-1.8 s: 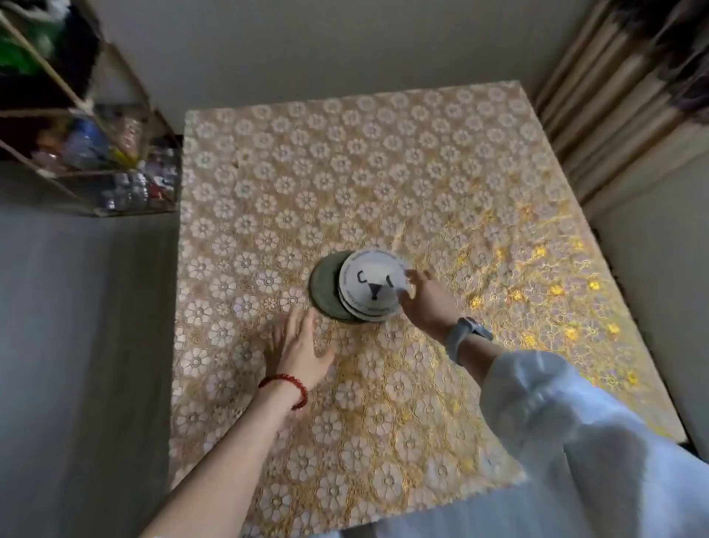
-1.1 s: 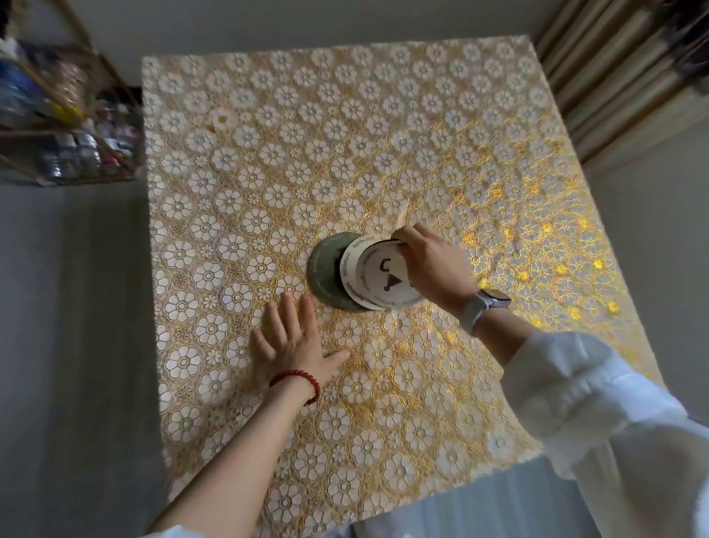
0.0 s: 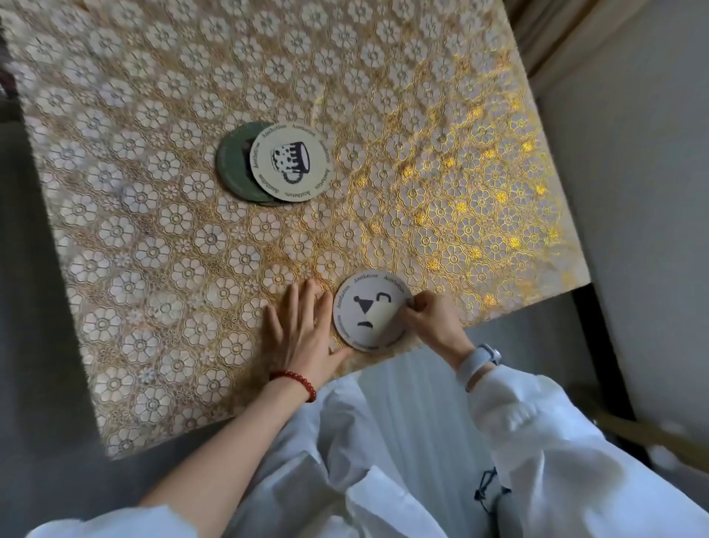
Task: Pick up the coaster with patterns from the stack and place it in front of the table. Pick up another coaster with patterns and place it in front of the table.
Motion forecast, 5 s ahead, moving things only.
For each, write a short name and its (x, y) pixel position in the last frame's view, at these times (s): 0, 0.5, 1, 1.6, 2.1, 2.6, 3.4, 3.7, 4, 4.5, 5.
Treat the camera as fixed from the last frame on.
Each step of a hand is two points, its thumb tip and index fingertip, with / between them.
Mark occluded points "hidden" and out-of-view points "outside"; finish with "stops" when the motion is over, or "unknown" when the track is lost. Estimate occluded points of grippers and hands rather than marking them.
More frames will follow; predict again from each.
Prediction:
cream mug-print coaster: (290, 162) (290, 162) (290, 162) (290, 162) (290, 162) (290, 162) (290, 162) (290, 162) (290, 162) (288, 173) (267, 153)
left hand: (349, 346)/(326, 286) (356, 354)/(327, 288) (359, 348)/(332, 285) (363, 346)/(336, 283) (365, 344)/(334, 281) (256, 245)/(237, 212) outside outside outside (165, 124)/(217, 77) (160, 115)/(218, 78)
right hand: (410, 312)/(415, 323) (415, 299)/(409, 298) (412, 299)/(408, 300) (416, 294)/(411, 293) (403, 315)/(408, 277) (354, 235)/(351, 224) outside outside/(21, 55) (169, 77)/(183, 83) (282, 156)/(296, 108) (267, 134)/(286, 122)

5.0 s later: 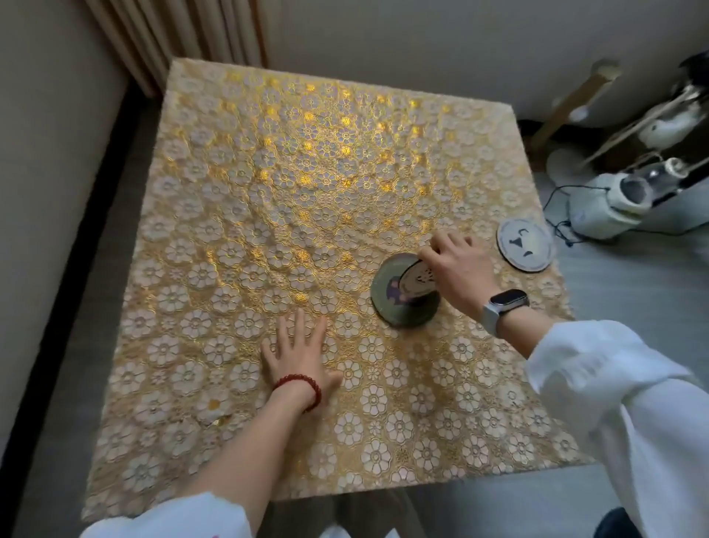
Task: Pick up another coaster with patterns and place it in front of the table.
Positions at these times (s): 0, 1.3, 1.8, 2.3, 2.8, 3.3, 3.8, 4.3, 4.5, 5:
cream mug-print coaster: (423, 278) (397, 432) (389, 442) (382, 446) (386, 435) stops
left hand: (344, 369)/(321, 310) (369, 422)/(365, 418) (375, 441)/(363, 393) (360, 438)/(346, 409) (365, 444)/(352, 403) (368, 457)/(354, 402) (361, 460)/(344, 405) (350, 440)/(334, 397) (297, 388)/(281, 360) outside
right hand: (437, 264)/(428, 249) (423, 380)/(422, 351) (422, 429)/(423, 427) (411, 435)/(421, 440) (417, 422)/(423, 421) (420, 421)/(427, 412) (409, 438)/(417, 407) (414, 415)/(421, 392) (383, 380)/(381, 379) outside

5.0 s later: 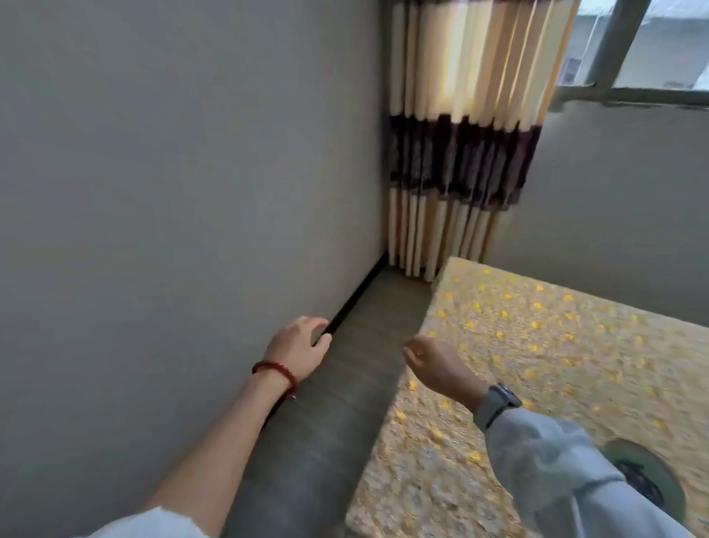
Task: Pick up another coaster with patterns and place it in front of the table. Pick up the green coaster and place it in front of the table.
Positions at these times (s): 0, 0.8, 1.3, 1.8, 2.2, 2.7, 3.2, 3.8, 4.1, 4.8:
green teapot coaster: (642, 480) (642, 480) (642, 480) (642, 480) (632, 470) (625, 467) (551, 381) (442, 350) stops
left hand: (325, 332)/(324, 322) (282, 231)/(288, 227) (458, 246)/(466, 248) (536, 334)/(555, 341) (539, 385)/(588, 383) (534, 387)/(585, 385) (529, 353)/(549, 355) (449, 346)/(466, 352) (447, 346)/(459, 351) (427, 331)/(457, 332)
right hand: (402, 344)/(401, 352) (330, 243)/(330, 249) (478, 271)/(475, 274) (565, 396)/(564, 398) (638, 470)/(683, 462) (660, 473)/(671, 473) (551, 392)/(564, 398) (463, 354)/(485, 349) (441, 382)/(446, 391) (453, 376)/(458, 381)

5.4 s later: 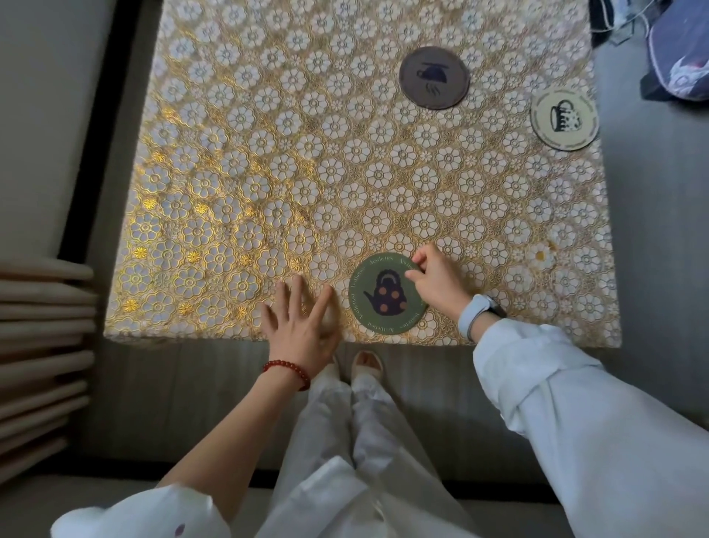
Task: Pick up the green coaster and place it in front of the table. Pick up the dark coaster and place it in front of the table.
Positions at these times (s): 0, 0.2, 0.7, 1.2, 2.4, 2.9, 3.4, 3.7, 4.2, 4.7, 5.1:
left hand: (338, 328)/(328, 284) (344, 328)/(334, 284) (363, 328)/(341, 276) (363, 326)/(341, 277) (99, 207)/(86, 168) outside outside outside outside outside (344, 52)/(389, 16)
right hand: (406, 269)/(413, 263) (407, 270)/(414, 265) (401, 270)/(408, 264) (400, 284)/(409, 260) (243, 185)/(256, 203) outside outside outside outside (370, 49)/(381, 65) (427, 77)/(456, 116)

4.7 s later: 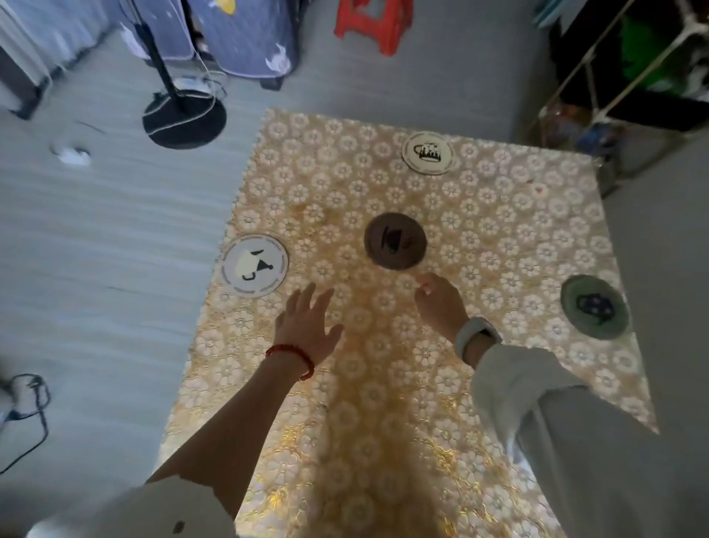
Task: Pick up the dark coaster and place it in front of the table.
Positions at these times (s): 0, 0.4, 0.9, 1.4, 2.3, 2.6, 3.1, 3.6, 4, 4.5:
dark brown coffee-cup coaster: (395, 241) (393, 242) (389, 263) (419, 491) (426, 502) stops
left hand: (339, 323)/(328, 286) (359, 319)/(338, 270) (341, 322)/(328, 279) (340, 474)/(338, 426) outside/(367, 478) outside/(369, 478) outside/(377, 477) (395, 537)/(379, 465) stops
right hand: (420, 290)/(416, 283) (391, 246)/(428, 228) (414, 255)/(408, 233) (426, 450)/(416, 439) (433, 463)/(422, 453) (430, 459)/(421, 446) (430, 459)/(422, 437) outside/(464, 477) stops

